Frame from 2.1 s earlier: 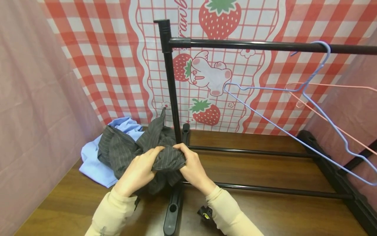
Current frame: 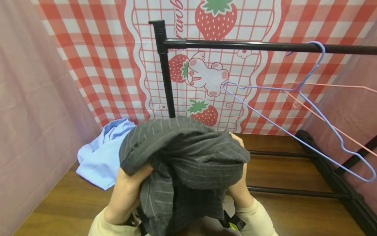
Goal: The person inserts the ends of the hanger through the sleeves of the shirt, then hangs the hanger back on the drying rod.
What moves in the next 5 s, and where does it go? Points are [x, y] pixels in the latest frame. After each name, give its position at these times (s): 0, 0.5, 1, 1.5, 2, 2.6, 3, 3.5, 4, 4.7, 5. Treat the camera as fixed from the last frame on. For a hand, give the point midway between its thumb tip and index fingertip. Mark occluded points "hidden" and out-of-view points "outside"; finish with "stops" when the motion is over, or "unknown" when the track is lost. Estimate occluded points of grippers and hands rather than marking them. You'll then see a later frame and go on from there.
dark gray pinstriped shirt: [184, 167] [188, 170] [189, 175] [187, 180] [185, 184] [183, 188] [182, 188] [185, 186] stops
left hand: [158, 154] [161, 137] [162, 144] [165, 161] [161, 166] [159, 160] [159, 150] [174, 165] [169, 159] [170, 138] [173, 147]
right hand: [229, 143] [235, 139] [236, 142] [230, 143] [229, 145] [212, 156] [215, 147] [227, 137] [230, 134] [220, 141] [215, 146]

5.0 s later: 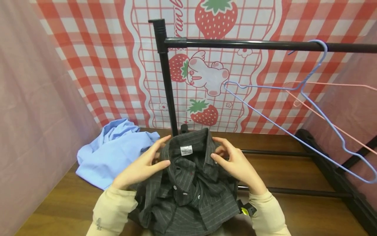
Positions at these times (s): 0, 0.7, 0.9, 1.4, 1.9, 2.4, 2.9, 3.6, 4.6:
left hand: [174, 148] [182, 160] [182, 161] [179, 157] [174, 151] [171, 144] [166, 127] [177, 144] [180, 143]
right hand: [215, 147] [208, 144] [206, 145] [207, 144] [215, 141] [220, 141] [224, 136] [221, 137] [219, 140]

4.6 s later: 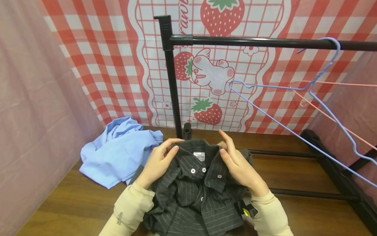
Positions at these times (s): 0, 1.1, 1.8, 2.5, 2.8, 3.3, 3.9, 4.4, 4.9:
right hand: [223, 140] [230, 143] [224, 147] [230, 150] [231, 143] [226, 144] [226, 147] [233, 142] [287, 108]

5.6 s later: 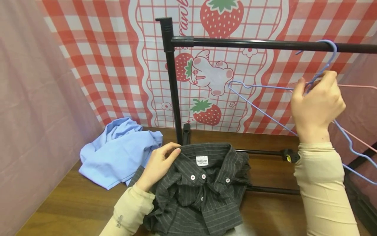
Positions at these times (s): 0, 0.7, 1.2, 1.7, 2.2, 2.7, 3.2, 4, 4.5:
blue wire hanger: [307, 108] [307, 110] [307, 108] [306, 98] [298, 114] [279, 127] [278, 133] [305, 118] [255, 131]
right hand: [314, 77] [312, 81] [308, 79] [317, 70] [302, 96] [297, 120] [304, 133] [323, 123] [276, 134]

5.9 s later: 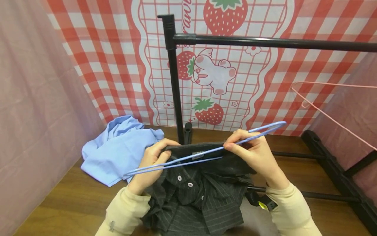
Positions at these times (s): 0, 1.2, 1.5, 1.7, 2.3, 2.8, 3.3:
blue wire hanger: [209, 152] [219, 147] [220, 146] [226, 143] [235, 140] [228, 147] [221, 150]
left hand: [179, 147] [169, 146] [177, 150] [172, 147] [173, 151] [164, 145] [161, 142]
right hand: [228, 146] [241, 144] [245, 142] [248, 141] [255, 139] [253, 144] [251, 144]

